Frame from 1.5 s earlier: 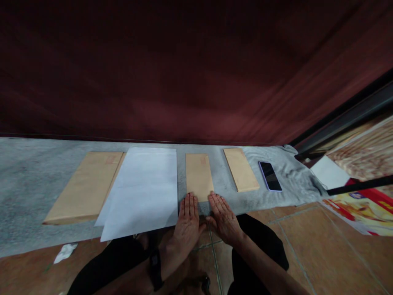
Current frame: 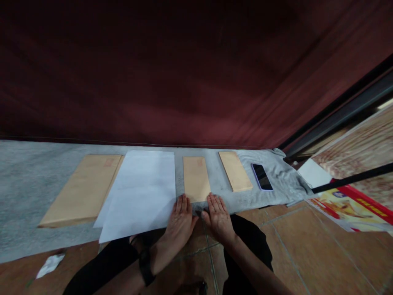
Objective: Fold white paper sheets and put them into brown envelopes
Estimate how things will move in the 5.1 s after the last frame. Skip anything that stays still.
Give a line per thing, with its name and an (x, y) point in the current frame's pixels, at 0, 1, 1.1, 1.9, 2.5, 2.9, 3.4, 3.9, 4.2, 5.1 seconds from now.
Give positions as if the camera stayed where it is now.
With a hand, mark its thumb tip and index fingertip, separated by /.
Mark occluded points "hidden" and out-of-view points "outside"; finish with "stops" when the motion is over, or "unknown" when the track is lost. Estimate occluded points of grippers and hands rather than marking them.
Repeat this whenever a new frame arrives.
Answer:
brown envelope: (196, 178) (216, 170) (218, 171) (199, 178) stops
left hand: (192, 215)/(189, 200) (199, 192)/(201, 187) (200, 192)/(201, 187) (199, 196)/(195, 197) (199, 206)/(200, 207) (213, 225)/(210, 202) (213, 228)/(212, 203) (211, 225)/(211, 203) (208, 222)/(211, 204) (208, 221)/(211, 202)
right hand: (204, 213)/(207, 197) (213, 188)/(207, 196) (214, 188)/(206, 197) (207, 198)/(201, 198) (207, 199)/(200, 191) (202, 196)/(196, 184) (194, 168)/(192, 159) (190, 178)/(185, 168) (193, 190)/(185, 180) (200, 171)/(198, 162)

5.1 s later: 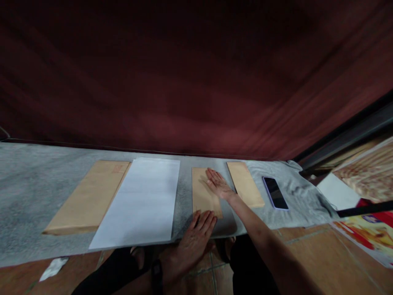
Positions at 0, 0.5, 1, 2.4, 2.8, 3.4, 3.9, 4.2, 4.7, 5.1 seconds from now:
left hand: (214, 241)/(217, 219) (211, 237)/(211, 215) (209, 218)/(212, 204) (216, 212)/(218, 198) (215, 238)/(214, 214) (209, 239)/(208, 214) (204, 241)/(199, 214) (206, 241)/(208, 217) (207, 243)/(208, 217) (208, 244)/(209, 218)
right hand: (207, 182)/(205, 172) (210, 210)/(209, 193) (213, 241)/(213, 218) (223, 225)/(215, 219) (219, 227)/(214, 213) (213, 232)/(218, 212) (217, 233)/(222, 213) (209, 241)/(212, 217) (209, 240)/(213, 216) (214, 237)/(218, 216)

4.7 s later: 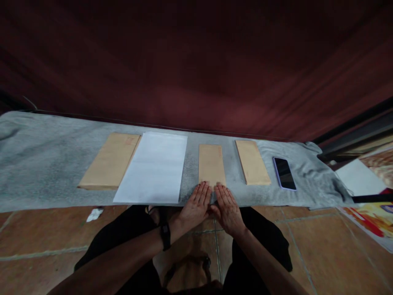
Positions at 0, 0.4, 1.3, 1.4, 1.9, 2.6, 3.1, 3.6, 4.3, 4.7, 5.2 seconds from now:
left hand: (209, 209)/(211, 189) (210, 210)/(212, 190) (220, 210)/(217, 189) (221, 210)/(217, 189) (220, 209)/(218, 188) (220, 210)/(218, 190) (215, 207)/(213, 191) (204, 195)/(207, 190) (203, 191)/(208, 188) (202, 179)/(199, 169) (204, 178)/(203, 171)
right hand: (212, 207)/(216, 188) (216, 206)/(221, 188) (217, 186)/(214, 173) (215, 181)/(213, 168) (213, 164)/(215, 153) (211, 176)/(210, 162) (216, 188)/(215, 174) (222, 186)/(222, 179) (219, 183)/(221, 178) (225, 181)/(224, 178) (219, 179)/(221, 178)

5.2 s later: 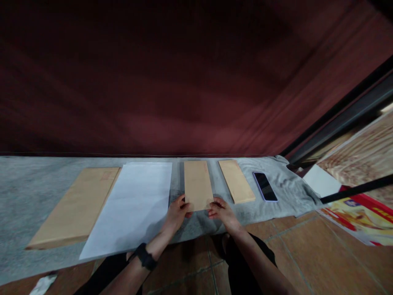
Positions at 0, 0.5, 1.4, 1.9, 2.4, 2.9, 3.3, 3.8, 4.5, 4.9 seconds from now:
brown envelope: (198, 184) (207, 179) (227, 180) (237, 181) stops
white paper sheet: (135, 206) (135, 206) (135, 206) (135, 206) (136, 205) (138, 208) (160, 199) (190, 192) stops
left hand: (192, 205)/(192, 198) (197, 201)/(196, 194) (199, 209)/(202, 207) (199, 210)/(202, 208) (177, 210)/(173, 196) (161, 223)/(163, 213) (184, 213)/(187, 203) (185, 197)/(182, 186) (206, 222)/(206, 204) (201, 218)/(206, 208)
right hand: (208, 203)/(210, 202) (223, 195)/(222, 191) unknown

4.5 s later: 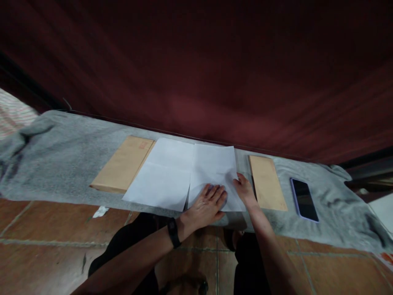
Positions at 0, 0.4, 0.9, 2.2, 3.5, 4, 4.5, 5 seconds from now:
white paper sheet: (215, 176) (215, 177) (216, 179) (217, 184) stops
left hand: (224, 213)/(227, 196) (218, 208)/(226, 199) (214, 211)/(222, 206) (214, 216)/(224, 209) (223, 164)/(220, 156) (213, 162)/(208, 153) (220, 161)/(224, 152) (212, 161)/(212, 153)
right hand: (234, 179)/(232, 174) (234, 180)/(233, 174) (214, 192)/(210, 180) (217, 177)/(220, 167) (219, 169)/(220, 158) (232, 168)/(239, 162) (223, 161)/(224, 154) (230, 165)/(235, 158)

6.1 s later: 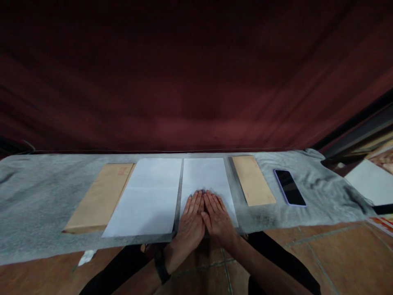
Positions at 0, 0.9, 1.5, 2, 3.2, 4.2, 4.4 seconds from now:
left hand: (201, 213)/(204, 195) (198, 216)/(199, 197) (213, 227)/(212, 206) (210, 230)/(210, 209) (215, 234)/(212, 207) (214, 233)/(217, 209) (214, 232)/(217, 209)
right hand: (205, 212)/(204, 195) (220, 212)/(220, 195) (210, 217)/(208, 199) (217, 212)/(216, 196) (208, 204)/(206, 190) (225, 181)/(226, 175) (224, 181)/(224, 174)

